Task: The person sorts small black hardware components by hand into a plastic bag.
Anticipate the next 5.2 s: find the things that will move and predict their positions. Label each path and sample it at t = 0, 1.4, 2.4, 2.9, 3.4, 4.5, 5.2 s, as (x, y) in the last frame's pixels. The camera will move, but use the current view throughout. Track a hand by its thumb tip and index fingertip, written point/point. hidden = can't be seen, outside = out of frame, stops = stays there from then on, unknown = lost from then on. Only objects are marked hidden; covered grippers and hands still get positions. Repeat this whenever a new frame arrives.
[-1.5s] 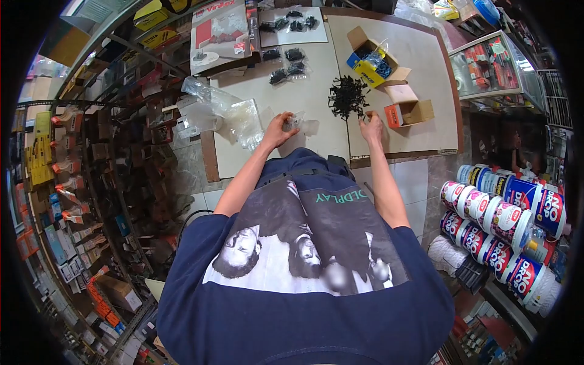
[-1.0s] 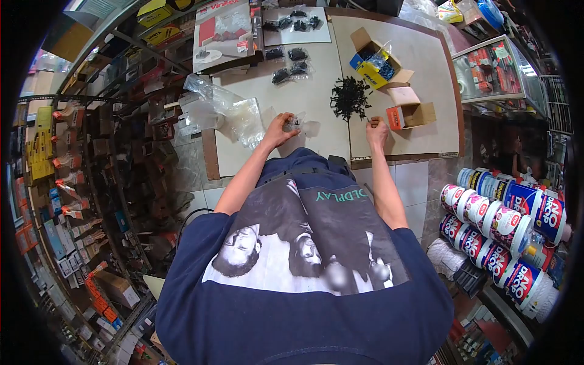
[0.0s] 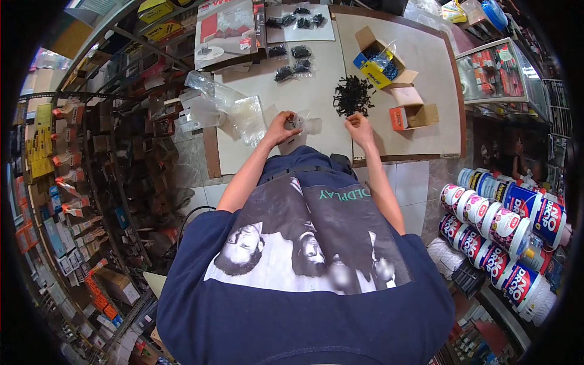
small black screw: (347, 120) (305, 107) hidden hidden hidden hidden hidden
left hand: (301, 131)/(295, 117) (301, 124)/(293, 109) (297, 118)/(294, 113) (305, 128)/(299, 111) (300, 133)/(295, 116) stops
right hand: (345, 122)/(349, 119) (304, 109)/(312, 101) (308, 119)/(312, 116) (346, 102)/(356, 97) (349, 107)/(353, 100) (322, 115)/(327, 108) (337, 110)/(342, 108)

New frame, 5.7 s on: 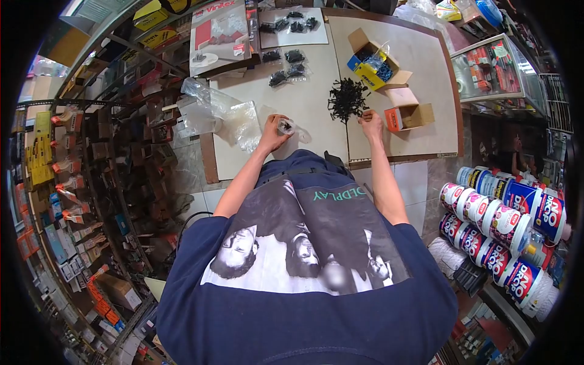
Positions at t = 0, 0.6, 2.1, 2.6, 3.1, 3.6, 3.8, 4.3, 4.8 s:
small black screw: hidden hidden (347, 116) (364, 131) (308, 115) hidden hidden hidden hidden
right hand: (359, 118)/(364, 115) (362, 119)/(365, 115) (345, 117)/(351, 113) (366, 136)/(368, 131) (308, 118)/(309, 110) (357, 121)/(362, 114) (359, 125)/(362, 117) (348, 120)/(351, 113) (320, 122)/(323, 115)

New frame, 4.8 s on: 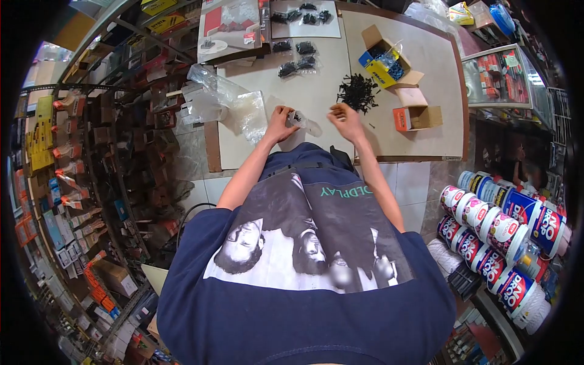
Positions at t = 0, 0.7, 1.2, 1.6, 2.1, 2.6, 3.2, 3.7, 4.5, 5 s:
small black screw: hidden hidden hidden (368, 113) (369, 114) (371, 115) (312, 120) hidden hidden hidden
small black screw: hidden hidden hidden hidden hidden hidden (373, 116) (372, 119) (309, 113) hidden
right hand: (329, 117)/(332, 109) (370, 126)/(370, 118) (314, 121)/(315, 111) (365, 114)/(372, 109) (366, 115)/(372, 110) (368, 114)/(370, 114) (312, 121)/(314, 118) (372, 118)/(378, 112) (308, 116)/(310, 112) (352, 120)/(356, 115)

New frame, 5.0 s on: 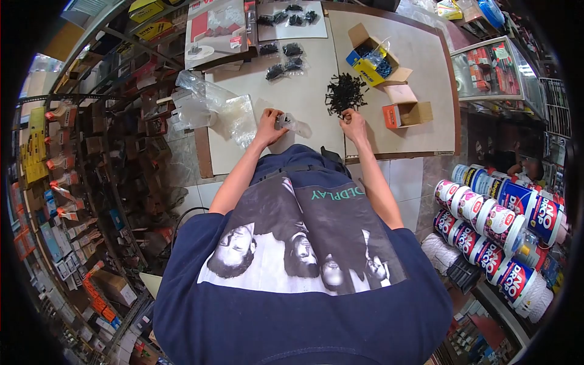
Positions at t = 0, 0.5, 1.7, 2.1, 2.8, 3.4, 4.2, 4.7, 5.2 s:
small black screw: hidden hidden (346, 116) (346, 117) (325, 109) hidden hidden hidden hidden
small black screw: hidden hidden hidden hidden hidden (344, 109) (348, 107) (294, 124) hidden
right hand: (341, 120)/(345, 114) (340, 122)/(343, 120) (343, 120)/(347, 115) (344, 118)/(348, 117) (322, 111)/(326, 107) (343, 112)/(346, 105) (347, 112)/(349, 106) (298, 125)/(300, 114) (356, 112)/(362, 104)

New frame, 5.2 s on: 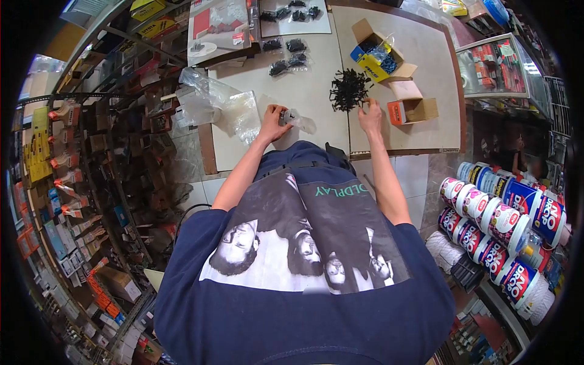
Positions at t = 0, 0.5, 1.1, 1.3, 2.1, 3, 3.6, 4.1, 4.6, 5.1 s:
small black screw: (362, 103) (361, 110) (366, 109) (366, 110) (332, 98) hidden hidden hidden hidden hidden
small black screw: hidden hidden hidden hidden hidden (350, 104) (366, 107) (306, 107) hidden hidden
small black screw: hidden hidden hidden hidden hidden hidden hidden hidden (367, 95) (364, 111)
right hand: (361, 108)/(366, 100) (360, 112)/(363, 107) (367, 110)/(369, 106) (367, 108)/(370, 104) (333, 100)/(333, 94) (344, 104)/(349, 102) (362, 106)/(366, 108) (305, 110)/(307, 106) (367, 97)/(373, 91) (364, 113)/(367, 110)

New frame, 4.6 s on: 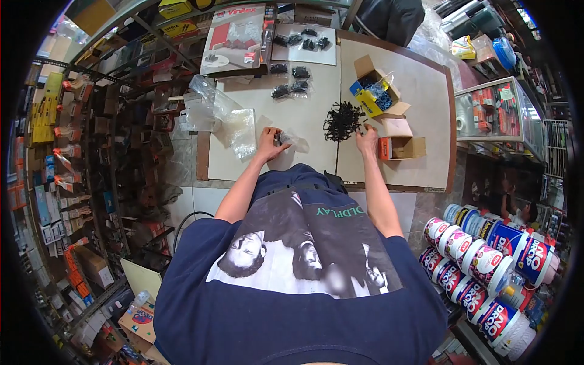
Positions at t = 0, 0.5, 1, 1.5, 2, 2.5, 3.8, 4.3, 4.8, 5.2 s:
small black screw: (360, 129) (355, 143) (358, 143) (359, 146) (296, 137) hidden hidden hidden hidden hidden
small black screw: hidden hidden hidden hidden hidden hidden (348, 138) (349, 149) (299, 134) hidden
right hand: (359, 130)/(365, 125) (354, 145)/(358, 143) (356, 144)/(359, 142) (357, 146)/(362, 139) (295, 137)/(299, 124) (357, 151)/(364, 145) (343, 139)/(350, 134) (349, 151)/(354, 145) (301, 135)/(304, 126) (338, 136)/(343, 129)

